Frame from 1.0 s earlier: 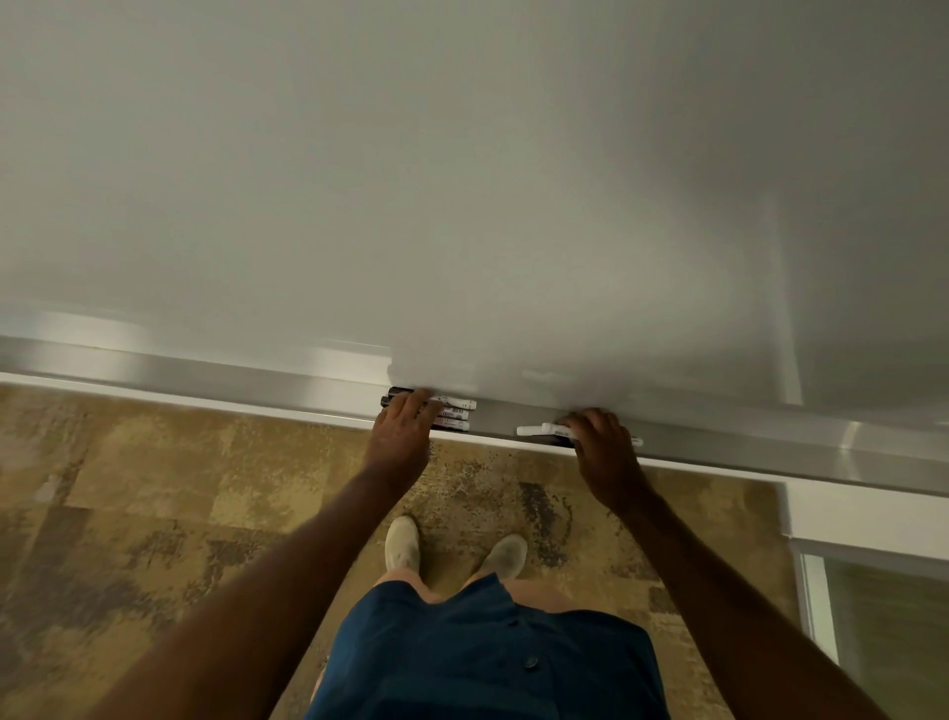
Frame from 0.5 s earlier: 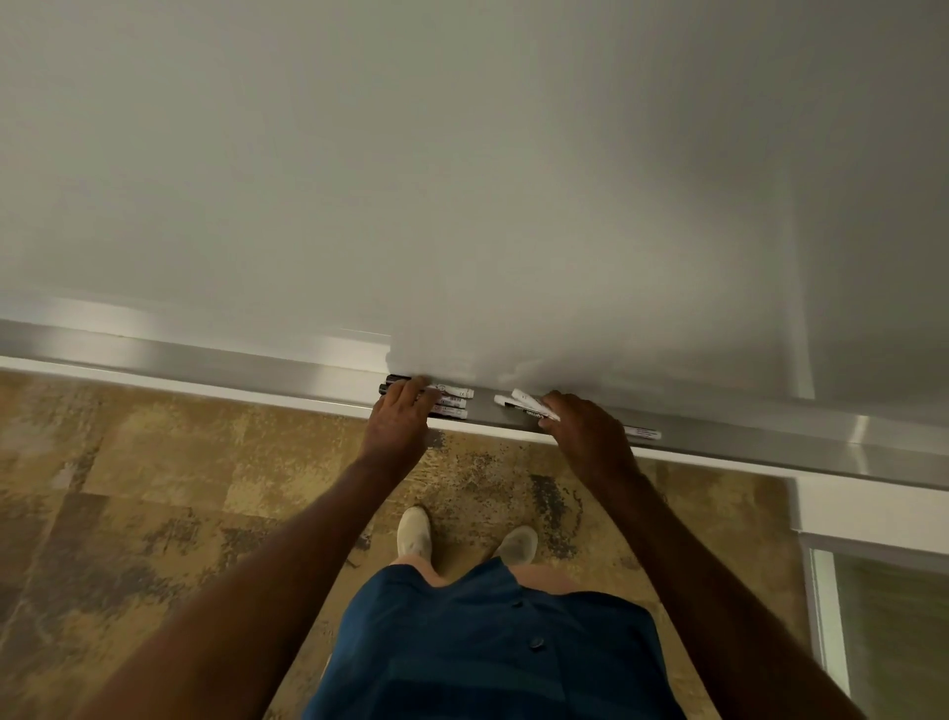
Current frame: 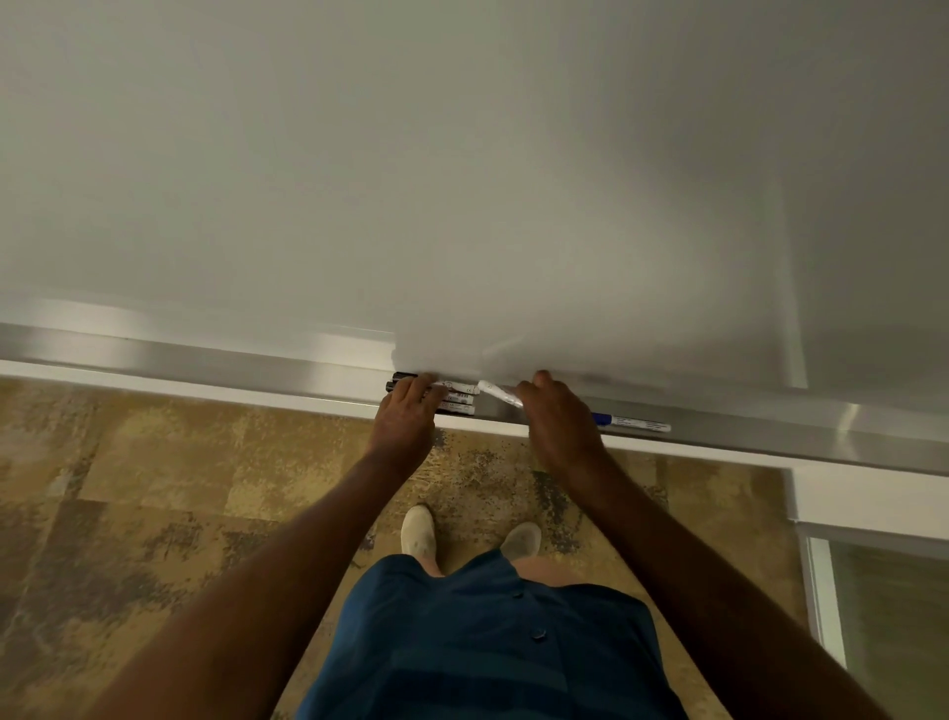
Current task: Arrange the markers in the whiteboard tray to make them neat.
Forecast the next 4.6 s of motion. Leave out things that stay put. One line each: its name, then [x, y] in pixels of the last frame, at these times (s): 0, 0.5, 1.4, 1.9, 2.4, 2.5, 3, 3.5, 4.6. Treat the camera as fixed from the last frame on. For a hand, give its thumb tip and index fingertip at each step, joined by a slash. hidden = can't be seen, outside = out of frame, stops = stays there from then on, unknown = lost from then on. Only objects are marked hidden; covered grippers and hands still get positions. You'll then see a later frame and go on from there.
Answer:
bunch of black-capped markers: [433, 393] [433, 393] [433, 393] [433, 393] [433, 393] [433, 393] [438, 394] [406, 389] [314, 369]
red-capped marker: [519, 402] [491, 408] [531, 409] [540, 402] [539, 394] [539, 394] [538, 395] [481, 390] [376, 375]
blue-capped marker: [515, 399] [497, 409] [536, 398] [529, 411] [533, 404] [533, 404] [534, 404] [480, 400] [373, 385]
blue-capped marker: [632, 423] [632, 423] [632, 423] [632, 423] [611, 429] [584, 425] [526, 414] [484, 410] [386, 390]
left hand: [424, 431]/[439, 393] [417, 425]/[436, 394] [418, 424]/[436, 392] [420, 423]/[437, 390] [420, 421]/[438, 390] [420, 422]/[438, 391] [410, 407]/[412, 379] [345, 395]/[367, 373] [233, 382]/[246, 364]
right hand: [531, 415]/[518, 392] [510, 426]/[497, 390] [517, 401]/[516, 387] [526, 411]/[518, 401] [607, 436]/[598, 418] [580, 429]/[576, 416] [570, 419]/[572, 397] [515, 412]/[512, 391] [401, 408]/[398, 382]

